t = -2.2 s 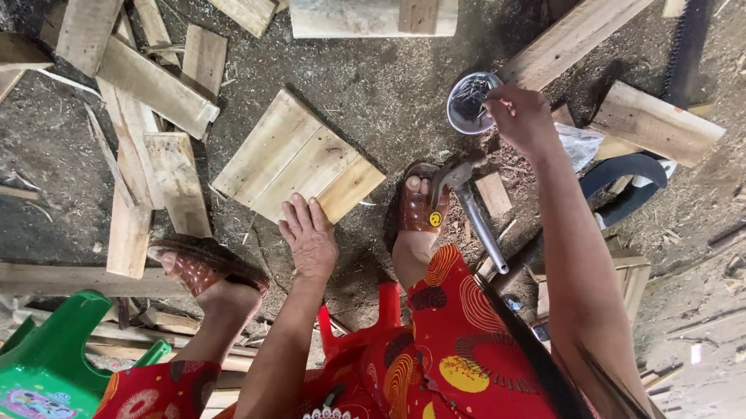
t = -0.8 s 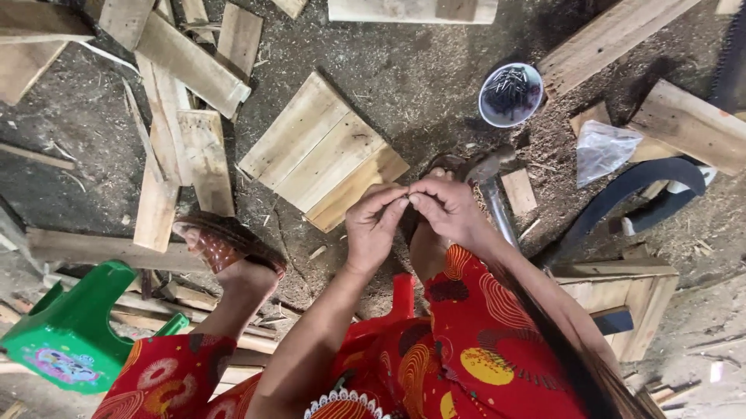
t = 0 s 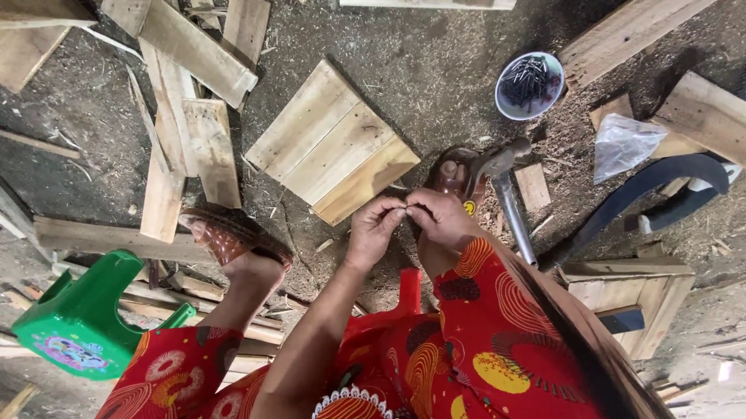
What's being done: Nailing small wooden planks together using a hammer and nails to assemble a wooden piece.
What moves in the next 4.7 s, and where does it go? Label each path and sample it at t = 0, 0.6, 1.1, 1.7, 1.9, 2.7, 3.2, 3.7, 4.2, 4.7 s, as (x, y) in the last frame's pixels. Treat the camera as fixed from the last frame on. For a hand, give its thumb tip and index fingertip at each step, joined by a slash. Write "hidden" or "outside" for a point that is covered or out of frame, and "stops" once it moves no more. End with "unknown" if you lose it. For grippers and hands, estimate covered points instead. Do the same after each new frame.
claw hammer with metal handle: (506, 196) (506, 183) (507, 194) (459, 194) (456, 192) (435, 187) (457, 183) (451, 189) stops
small metal nail: (406, 207) hidden hidden hidden hidden (397, 143) (398, 144) hidden hidden hidden
left hand: (404, 209)/(407, 205) (397, 152)/(401, 149) (400, 148)/(403, 147) (395, 148)/(399, 149) (398, 149)/(400, 151) (393, 149)/(399, 150) (397, 150)/(399, 146) (407, 176)/(371, 130) (405, 179)/(380, 131) (406, 179)/(389, 135)
right hand: (412, 211)/(407, 209) (492, 200)/(514, 177) (496, 210)/(507, 196) (452, 211)/(462, 183) (454, 208)/(463, 177) (438, 206)/(443, 172) (454, 204)/(460, 170) (452, 208)/(458, 178) (455, 208)/(458, 178) (446, 209)/(454, 175)

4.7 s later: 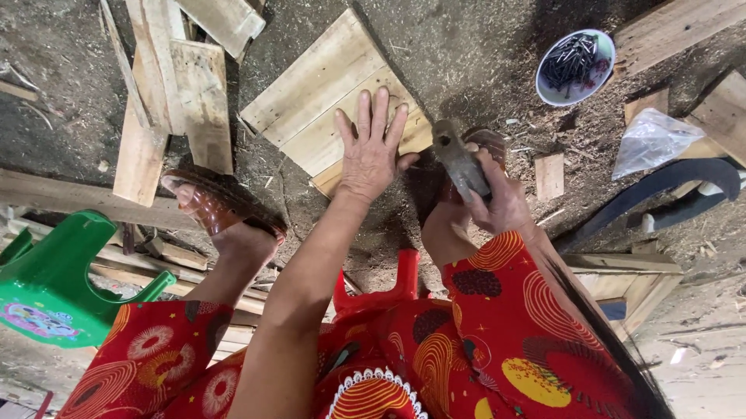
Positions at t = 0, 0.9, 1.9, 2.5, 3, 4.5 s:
claw hammer with metal handle: (465, 168) (442, 169) (456, 194) (465, 199) (445, 213) (449, 220)
left hand: (417, 156)/(406, 105) (417, 115)/(415, 119) (398, 164)/(378, 105) stops
right hand: (458, 192)/(470, 156) (450, 196)/(453, 159) (453, 203)/(454, 167) (457, 209)/(456, 177) (443, 226)/(428, 190) (449, 229)/(445, 199)

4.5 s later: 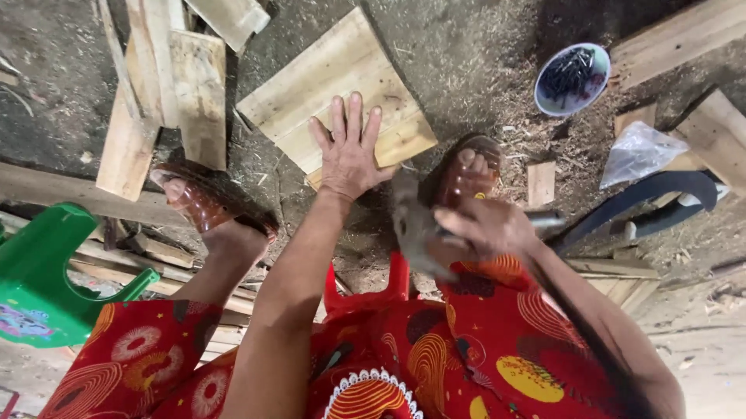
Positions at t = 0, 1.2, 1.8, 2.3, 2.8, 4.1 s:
claw hammer with metal handle: (449, 223) (436, 216) (481, 165) (543, 193) (540, 219) (540, 219)
left hand: (396, 166)/(380, 107) (393, 155)/(379, 107) (401, 164)/(387, 109) (415, 157)/(428, 125) (412, 158)/(423, 123) (401, 165)/(405, 137)
right hand: (448, 232)/(445, 202) (426, 216)/(433, 182) (460, 183)/(470, 155) (528, 208)/(553, 188) (554, 96)/(553, 86) (563, 81)/(572, 98)

